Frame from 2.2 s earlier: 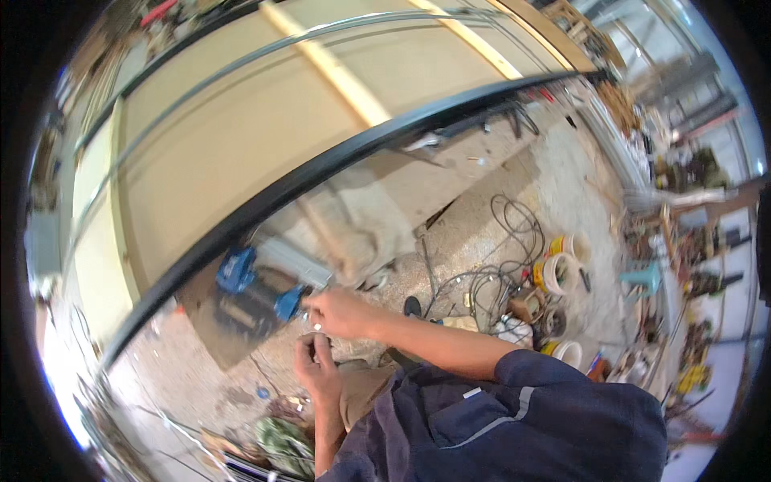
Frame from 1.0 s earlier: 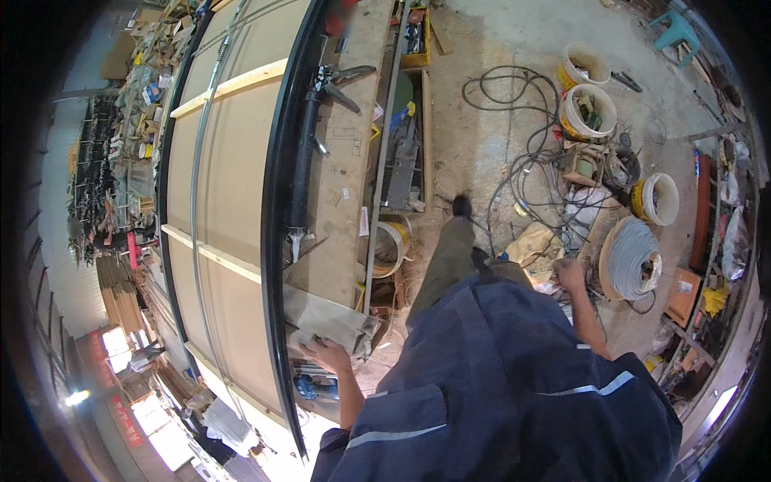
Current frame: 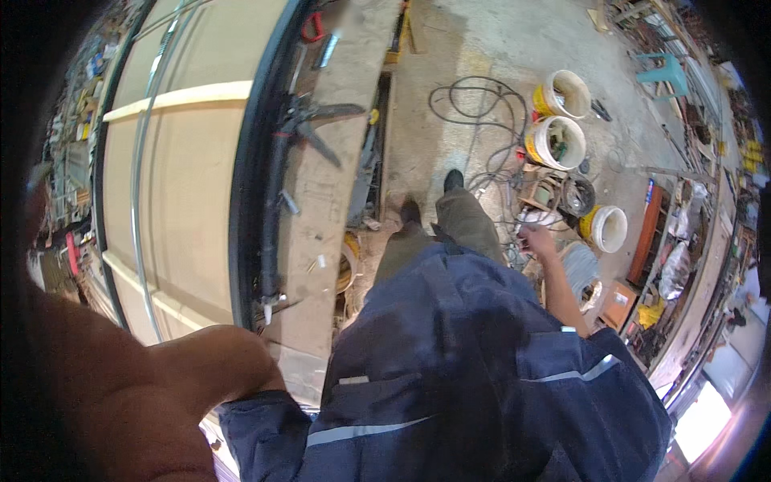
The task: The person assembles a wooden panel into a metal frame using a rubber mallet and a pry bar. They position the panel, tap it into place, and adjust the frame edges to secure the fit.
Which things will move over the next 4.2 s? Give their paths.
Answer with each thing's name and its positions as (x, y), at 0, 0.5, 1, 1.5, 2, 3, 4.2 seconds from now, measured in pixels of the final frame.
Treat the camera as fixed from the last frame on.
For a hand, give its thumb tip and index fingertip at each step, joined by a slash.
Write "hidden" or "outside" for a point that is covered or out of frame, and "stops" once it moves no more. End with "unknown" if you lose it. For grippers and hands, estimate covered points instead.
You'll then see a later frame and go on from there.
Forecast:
right hand: (520, 230)/(518, 235) (537, 194)/(535, 194) (526, 171)/(527, 175) (510, 170)/(508, 173) (496, 162)/(492, 164) (491, 168)/(488, 167) (494, 182)/(492, 182)

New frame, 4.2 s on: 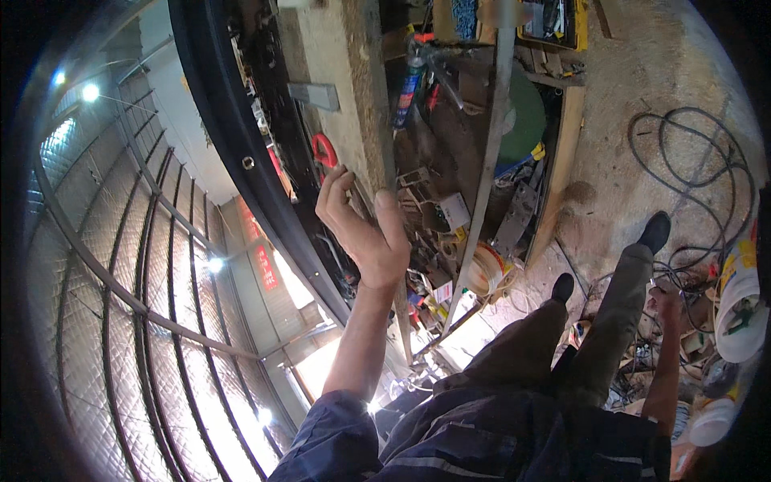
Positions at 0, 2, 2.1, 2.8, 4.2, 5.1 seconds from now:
left hand: (383, 195)/(346, 174) (375, 301)/(390, 302) (376, 300)/(389, 301) (368, 273)/(380, 277) (404, 266)/(405, 272) outside
right hand: (654, 291)/(654, 287) (648, 290)/(649, 298) (650, 290)/(650, 299) (660, 290)/(657, 299) (734, 276)/(728, 283) unknown

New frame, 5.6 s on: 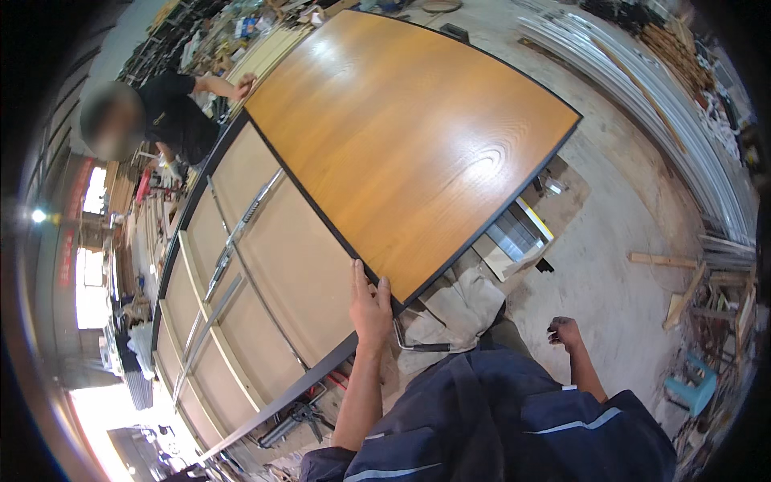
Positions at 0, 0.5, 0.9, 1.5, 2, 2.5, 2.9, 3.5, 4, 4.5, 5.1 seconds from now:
wood-grain panel: (404, 142) (397, 143) (395, 150) (391, 164) (417, 139) (426, 146) (443, 117) (444, 102) (422, 113) (369, 153) (329, 193)
black rubber mallet: hidden hidden hidden hidden hidden hidden hidden hidden (311, 145) (311, 145) (353, 170)
black metal edge strip: (311, 202) (307, 195) (313, 197) (319, 204) (312, 204) (303, 210) (300, 197) (294, 198) (306, 212) (321, 201) (308, 182)
left hand: (384, 282)/(357, 264) (387, 278)/(357, 264) (394, 279)/(365, 262) (393, 282)/(376, 268) (378, 282)/(365, 270) (357, 276)/(349, 271) (356, 274)/(345, 273) (353, 284)/(340, 285) (361, 280)/(352, 281) (381, 270)/(374, 275) (407, 258)/(383, 245)
right hand: (550, 326)/(549, 328) (553, 307)/(550, 306) (558, 326)/(556, 325) (545, 325)/(543, 323) (566, 298)/(564, 298) (600, 171)/(594, 177) (549, 111)/(544, 103) (557, 122)/(549, 119) (561, 107)/(556, 102) (343, 120)/(333, 109) (372, 142)/(371, 131)

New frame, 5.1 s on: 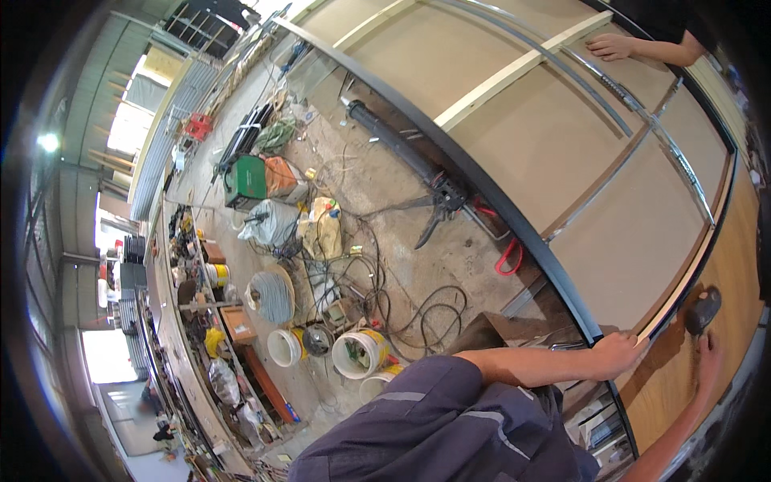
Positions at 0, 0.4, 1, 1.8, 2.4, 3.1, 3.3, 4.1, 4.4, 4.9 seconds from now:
wood-grain panel: (705, 325) (701, 343) (698, 346) (681, 369) stops
black rubber mallet: (699, 318) (680, 328) (684, 340) (603, 406) (587, 338) (585, 338) (588, 343) (584, 327) (595, 336) (591, 332)
black metal edge strip: (702, 259) (698, 258) (696, 272) (685, 289) (679, 295) stops
left hand: (629, 362)/(643, 339) (614, 369)/(619, 356) (606, 368)/(612, 358) (651, 337)/(677, 326) (646, 330)/(674, 326) stops
right hand: (706, 338)/(711, 331) (678, 336)/(689, 324) (655, 364)/(663, 355) (550, 422)/(572, 426) (532, 377)/(563, 372) (536, 389)/(569, 381) (532, 391)/(567, 385) (533, 391)/(570, 381) (542, 382)/(576, 376) (545, 384)/(576, 378)

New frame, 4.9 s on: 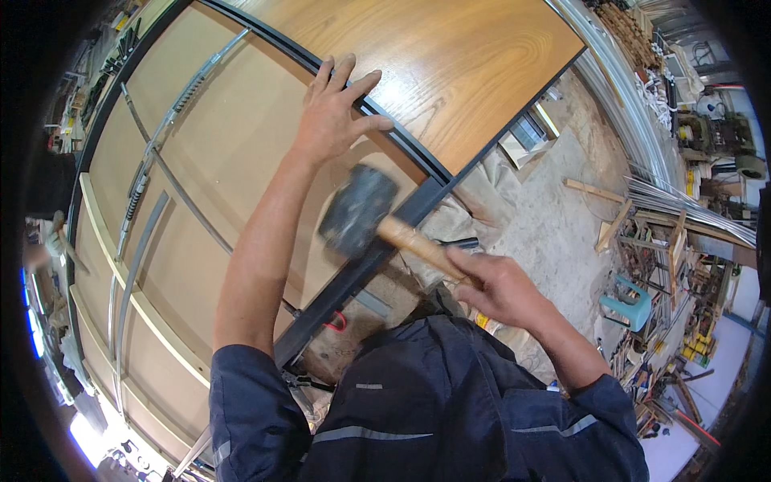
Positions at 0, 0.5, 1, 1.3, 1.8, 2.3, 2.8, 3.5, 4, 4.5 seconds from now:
wood-grain panel: (440, 60) (440, 60) (440, 60) (445, 33) (466, 29) (464, 39) (456, 44) (436, 39) (417, 32) (390, 10)
black rubber mallet: (392, 230) (450, 228) (535, 155) (524, 119) (497, 52) (470, 31) (470, 30) (468, 37) (485, 34) (495, 31)
black metal edge strip: (337, 80) (324, 72) (310, 90) (300, 85) (284, 84) (278, 98) (281, 97) (299, 117) (324, 92) (302, 61)
left hand: (389, 124)/(376, 75) (386, 122)/(357, 77) (383, 122)/(361, 127) (378, 126)/(356, 130) (357, 112)/(343, 125) (348, 115)/(341, 137) (349, 112)/(342, 134) (349, 117)/(350, 127) (366, 105)/(356, 117) (360, 98)/(317, 90)
right hand: (460, 288)/(452, 243) (490, 311)/(493, 263) (561, 228)/(551, 193) (558, 187)/(544, 154) (540, 117)/(525, 89) (517, 90)/(506, 67) (517, 89)/(506, 69) (519, 85)/(508, 66) (524, 76)/(517, 59) (529, 73)/(523, 63)

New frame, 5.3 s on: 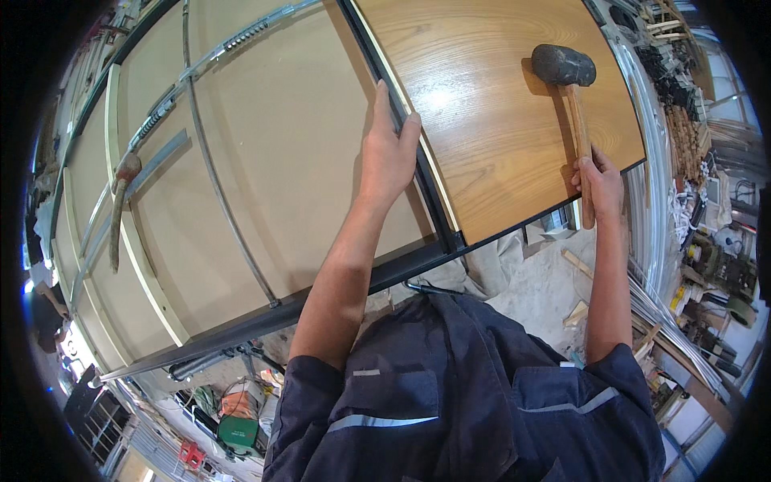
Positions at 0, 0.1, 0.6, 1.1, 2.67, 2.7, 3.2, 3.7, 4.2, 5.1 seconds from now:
wood-grain panel: (506, 102) (501, 105) outside stops
black rubber mallet: (572, 99) (570, 97) (567, 89) (557, 62) (517, 10) stops
reddish mallet with pale handle: (120, 199) (120, 199) (120, 199) (122, 196) outside outside outside outside outside outside
black metal edge strip: (398, 106) (395, 106) (385, 52) (380, 48) (369, 18) (367, 18) (373, 18) (370, 17) (370, 14) (378, 13)
left hand: (412, 111)/(377, 82) (413, 116)/(376, 86) (419, 119)/(383, 89) (118, 221)/(112, 231) (395, 47)/(355, 19) (395, 49)/(355, 20) (397, 49)/(358, 21) stops
right hand: (580, 157)/(581, 141) (580, 160)/(581, 144) (580, 153)/(577, 147) (558, 104)/(554, 94) outside outside outside outside outside outside

